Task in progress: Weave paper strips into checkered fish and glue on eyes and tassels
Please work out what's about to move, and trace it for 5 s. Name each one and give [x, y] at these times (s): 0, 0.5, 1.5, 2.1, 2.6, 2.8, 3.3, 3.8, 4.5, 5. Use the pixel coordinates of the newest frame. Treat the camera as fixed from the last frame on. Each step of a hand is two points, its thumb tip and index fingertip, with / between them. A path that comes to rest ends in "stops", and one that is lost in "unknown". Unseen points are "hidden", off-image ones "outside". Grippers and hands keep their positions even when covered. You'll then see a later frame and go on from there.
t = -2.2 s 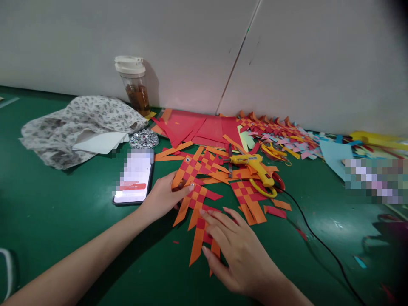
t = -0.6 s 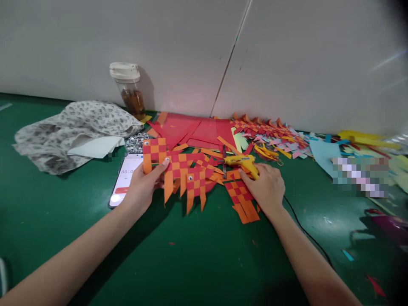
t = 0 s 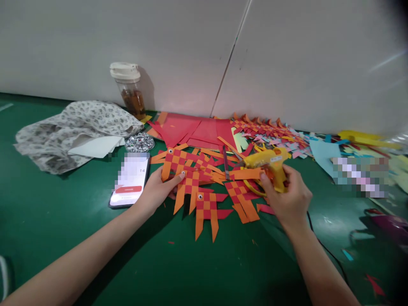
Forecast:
chain of red-orange woven paper fish: [190, 180] [187, 180] [187, 182] [187, 183] [185, 176] stops
single red-orange woven paper fish: [203, 163] [203, 163] [203, 163] [203, 163] [203, 163] [203, 163] [203, 163] [203, 161] [231, 231] [232, 233]
yellow hot glue gun: [270, 162] [252, 202] [252, 206] [262, 173] [267, 175] stops
left hand: [187, 174]/[179, 176] [185, 174]/[177, 175] [185, 175]/[176, 175] [183, 176]/[176, 176] [180, 179]/[174, 167] [180, 186]/[169, 157] [190, 224]/[188, 193] [188, 220]/[188, 195] stops
right hand: [261, 176]/[274, 166] [254, 216]/[260, 203] [255, 220]/[265, 210] [253, 178]/[265, 168] [216, 176]/[210, 168] [222, 190]/[213, 183] [221, 224]/[209, 210] [215, 173]/[205, 165] [213, 252]/[219, 241] [226, 228]/[225, 214]

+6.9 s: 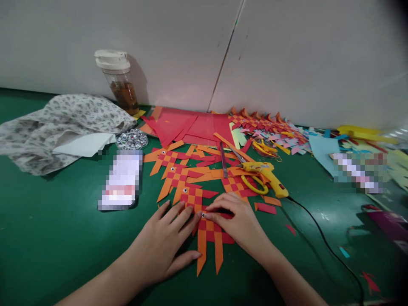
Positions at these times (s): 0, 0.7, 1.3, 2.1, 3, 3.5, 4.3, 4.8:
chain of red-orange woven paper fish: [178, 177] [178, 177] [178, 177] [178, 177] [178, 175] [182, 172] [220, 206] [213, 133]
single red-orange woven paper fish: [211, 228] [211, 228] [211, 228] [211, 228] [211, 228] [211, 228] [212, 238] [225, 189]
left hand: [201, 255]/[201, 217] [195, 245]/[202, 213] [207, 253]/[205, 215] [193, 231]/[204, 211] [164, 154]/[159, 156] [177, 160]/[168, 153] [213, 252]/[230, 261] unknown
right hand: [206, 212]/[208, 212] [249, 202]/[247, 207] [248, 205]/[248, 211] [246, 206]/[248, 211] [246, 205]/[246, 209] [245, 206]/[246, 212] [216, 225]/[217, 203] [228, 168]/[232, 160]

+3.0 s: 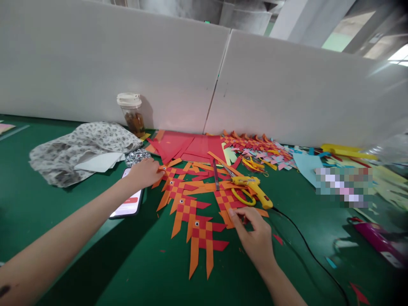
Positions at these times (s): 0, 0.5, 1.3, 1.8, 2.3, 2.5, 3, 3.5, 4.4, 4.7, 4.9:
chain of red-orange woven paper fish: [176, 189] [179, 186] [209, 213] [199, 154] [174, 234] [174, 232] [182, 227] [189, 207] stops
single red-orange woven paper fish: [203, 233] [203, 233] [203, 240] [202, 189] [169, 183] [169, 183] [169, 183] [178, 169] stops
yellow hot glue gun: [252, 186] [252, 186] [252, 186] [252, 186] [252, 186] [252, 186] [249, 183] [249, 184] [248, 185] [246, 187] [239, 185]
left hand: [165, 169]/[160, 171] [175, 174]/[168, 168] [191, 222]/[198, 222] [163, 130]/[158, 114] [168, 291]/[166, 273] [169, 256]/[163, 259] [182, 254]/[183, 216] [196, 239]/[209, 230] [190, 223]/[195, 215] [189, 226]/[192, 220] [186, 231]/[192, 228]
right hand: [232, 212]/[233, 216] [231, 213]/[232, 219] [207, 230]/[208, 211] [212, 179]/[216, 173] [215, 189]/[207, 185] [217, 195]/[210, 191] [236, 192]/[234, 190] [245, 191]/[254, 184] [245, 193]/[260, 182] [245, 193]/[256, 185] [236, 193]/[237, 190]

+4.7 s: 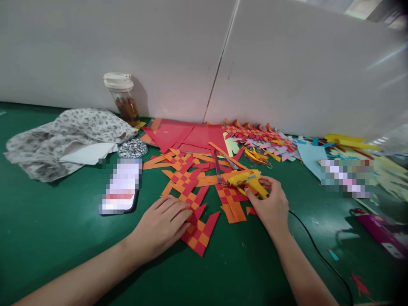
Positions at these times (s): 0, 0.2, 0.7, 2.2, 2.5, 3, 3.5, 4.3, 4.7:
yellow hot glue gun: [249, 179] [243, 178] [248, 182] [258, 181] [227, 211] [223, 216] stops
left hand: [189, 223]/[192, 216] [185, 228]/[192, 224] [190, 235]/[193, 229] [188, 274]/[194, 262] [189, 273]/[197, 260] stops
right hand: [248, 186]/[261, 178] [240, 187]/[241, 184] [193, 210]/[195, 213] [254, 191]/[272, 182] [237, 221]/[241, 210] [235, 222]/[239, 226] [236, 222]/[244, 232] [236, 221]/[245, 233] [232, 224]/[240, 230]

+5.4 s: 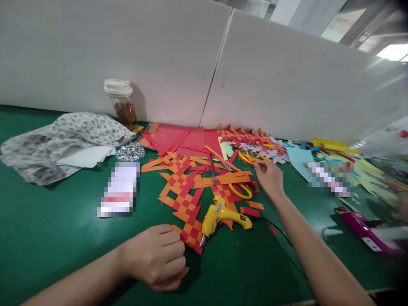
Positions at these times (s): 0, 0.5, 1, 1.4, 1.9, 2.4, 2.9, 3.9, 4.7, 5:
yellow tassel with loop: [249, 158] [249, 158] [249, 158] [249, 159] [251, 159] [206, 172] [187, 182] [181, 172] [188, 184] [184, 185]
slim dark red craft knife: [213, 169] [213, 169] [213, 169] [213, 169] [213, 169] [213, 169] [213, 169] [213, 169] [240, 155] [230, 162]
left hand: [185, 263]/[173, 270] [185, 262]/[172, 270] [184, 263]/[171, 269] [185, 263]/[171, 268] [184, 262]/[172, 266] [190, 209]/[192, 203] [192, 174]/[187, 173] [189, 163]/[191, 153] [195, 173]/[194, 172] [189, 171]/[193, 174]
right hand: [256, 164]/[254, 165] [260, 167]/[259, 167] [263, 167]/[263, 163] [253, 163]/[253, 165] [257, 165]/[257, 166] [217, 159]/[211, 154] [203, 163]/[198, 158] [226, 158]/[232, 162] [239, 163]/[238, 170] [234, 170]/[231, 167]

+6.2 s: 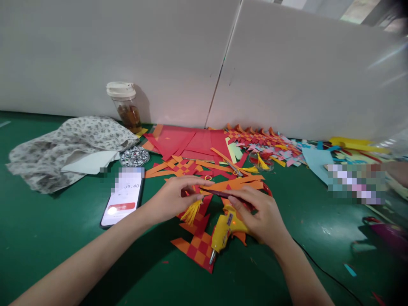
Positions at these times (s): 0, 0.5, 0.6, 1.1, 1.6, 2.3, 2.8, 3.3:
yellow tassel with loop: [192, 210] [195, 210] [196, 209] [197, 197] [188, 203] [192, 189] [189, 193] hidden
slim dark red craft knife: [224, 195] [221, 194] [221, 193] [223, 188] [218, 194] [220, 210] [223, 219] [227, 223]
left hand: [202, 195]/[213, 185] [202, 195]/[216, 192] [203, 192]/[214, 192] [207, 188]/[197, 185] [204, 183]/[203, 193] [208, 182]/[194, 195] [207, 184]/[196, 200] [208, 180]/[194, 194]
right hand: [231, 198]/[225, 194] [227, 198]/[222, 191] [226, 197]/[222, 189] [228, 196]/[227, 190] [222, 199]/[222, 199] [213, 205]/[208, 219] [215, 198]/[218, 220] [220, 201]/[223, 228]

